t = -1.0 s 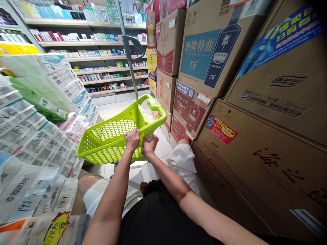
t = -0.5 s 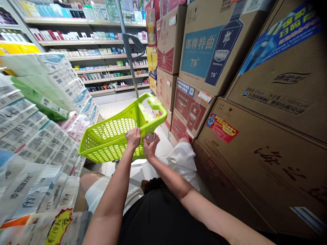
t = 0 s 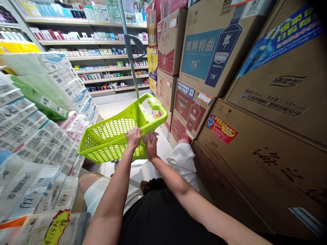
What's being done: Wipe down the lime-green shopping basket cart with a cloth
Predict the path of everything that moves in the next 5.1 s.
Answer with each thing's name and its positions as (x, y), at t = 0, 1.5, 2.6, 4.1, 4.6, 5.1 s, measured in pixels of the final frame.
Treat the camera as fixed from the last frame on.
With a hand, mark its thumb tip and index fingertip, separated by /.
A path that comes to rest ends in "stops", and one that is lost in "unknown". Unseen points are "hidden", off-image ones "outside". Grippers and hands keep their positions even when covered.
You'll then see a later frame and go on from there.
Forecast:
small pink cloth: (149, 137) (156, 121) (154, 125) (117, 153) (150, 138) (139, 135)
left hand: (139, 129)/(140, 133) (132, 135)/(134, 139) (115, 142)/(117, 148) unknown
right hand: (148, 142)/(147, 135) (153, 127)/(152, 122) (152, 131)/(148, 126) (113, 162)/(113, 161) (152, 133)/(152, 133) (138, 134)/(140, 131)

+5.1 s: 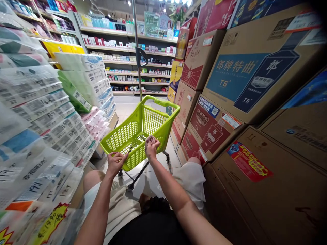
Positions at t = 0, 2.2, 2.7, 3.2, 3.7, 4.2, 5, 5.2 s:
lime-green shopping basket cart: (139, 133) (137, 127) (135, 127) (136, 127) (135, 125) (133, 124) (128, 123) (127, 123)
small pink cloth: (151, 142) (157, 137) (154, 136) (152, 134) (148, 132) (147, 131) (144, 134) (141, 142)
left hand: (128, 154)/(127, 161) (130, 150)/(128, 159) (131, 149)/(130, 156) (132, 148)/(130, 155) (132, 147)/(132, 154) (129, 143)/(130, 148) (130, 140)/(130, 139) (125, 139)/(125, 138)
right hand: (150, 141)/(153, 138) (156, 137)/(157, 133) unknown

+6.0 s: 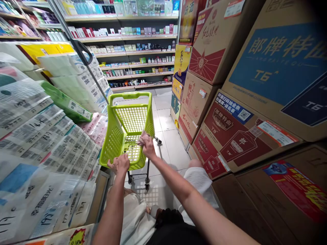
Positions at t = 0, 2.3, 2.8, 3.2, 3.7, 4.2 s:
small pink cloth: (143, 139) (156, 155) (162, 149) (165, 145) (172, 140) (171, 146)
right hand: (145, 145)/(141, 138) (154, 154)/(156, 147) (159, 153)/(160, 147) (163, 148)/(164, 142) (166, 146)/(168, 140) (169, 147)/(170, 141)

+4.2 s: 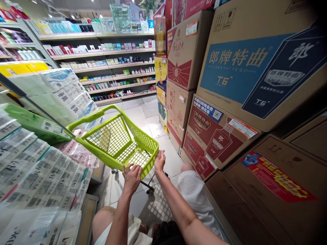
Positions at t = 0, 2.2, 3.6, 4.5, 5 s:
lime-green shopping basket cart: (118, 143) (113, 148) (105, 156) (101, 158) (102, 159)
small pink cloth: (161, 154) (164, 144) hidden (156, 153) (158, 150)
left hand: (139, 167)/(142, 169) (143, 158)/(141, 156) (142, 158)/(140, 161) (138, 154)/(138, 158) (137, 158)/(135, 160)
right hand: (159, 155)/(159, 149) (163, 148)/(162, 142) unknown

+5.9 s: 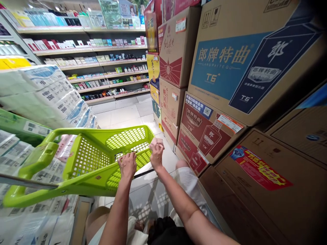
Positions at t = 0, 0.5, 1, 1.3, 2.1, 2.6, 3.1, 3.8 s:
lime-green shopping basket cart: (100, 159) (99, 158) (100, 159) (100, 157) (107, 155) (108, 152) (111, 151) (112, 153)
small pink cloth: (156, 144) (149, 142) (138, 149) (146, 144) (119, 154) (95, 164) (107, 165) (135, 150)
left hand: (134, 156)/(135, 156) (126, 159)/(130, 156) (118, 165)/(125, 157) (113, 168)/(120, 158) (80, 171)/(74, 170) (81, 173)/(77, 170) (87, 171)/(84, 169) (89, 166)/(85, 169)
right hand: (151, 155)/(147, 146) (146, 149)/(142, 145) (142, 152)/(137, 148) (142, 150)/(139, 146) (124, 154)/(121, 151) (96, 171)/(93, 168) (104, 178)/(98, 173) (135, 155)/(134, 150)

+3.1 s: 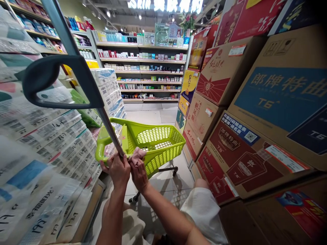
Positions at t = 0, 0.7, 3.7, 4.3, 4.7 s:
lime-green shopping basket cart: (145, 145) (145, 147) (150, 142) stops
small pink cloth: (137, 156) (161, 151) (175, 146) (173, 152) (170, 153)
left hand: (125, 156)/(122, 153) (126, 152)/(122, 153) (138, 152)/(132, 155) (142, 154)/(136, 153) (144, 154)/(138, 151)
right hand: (132, 167)/(129, 161) (160, 156)/(160, 150) (171, 151)/(174, 144) (168, 152)/(171, 146) (167, 155)/(169, 147)

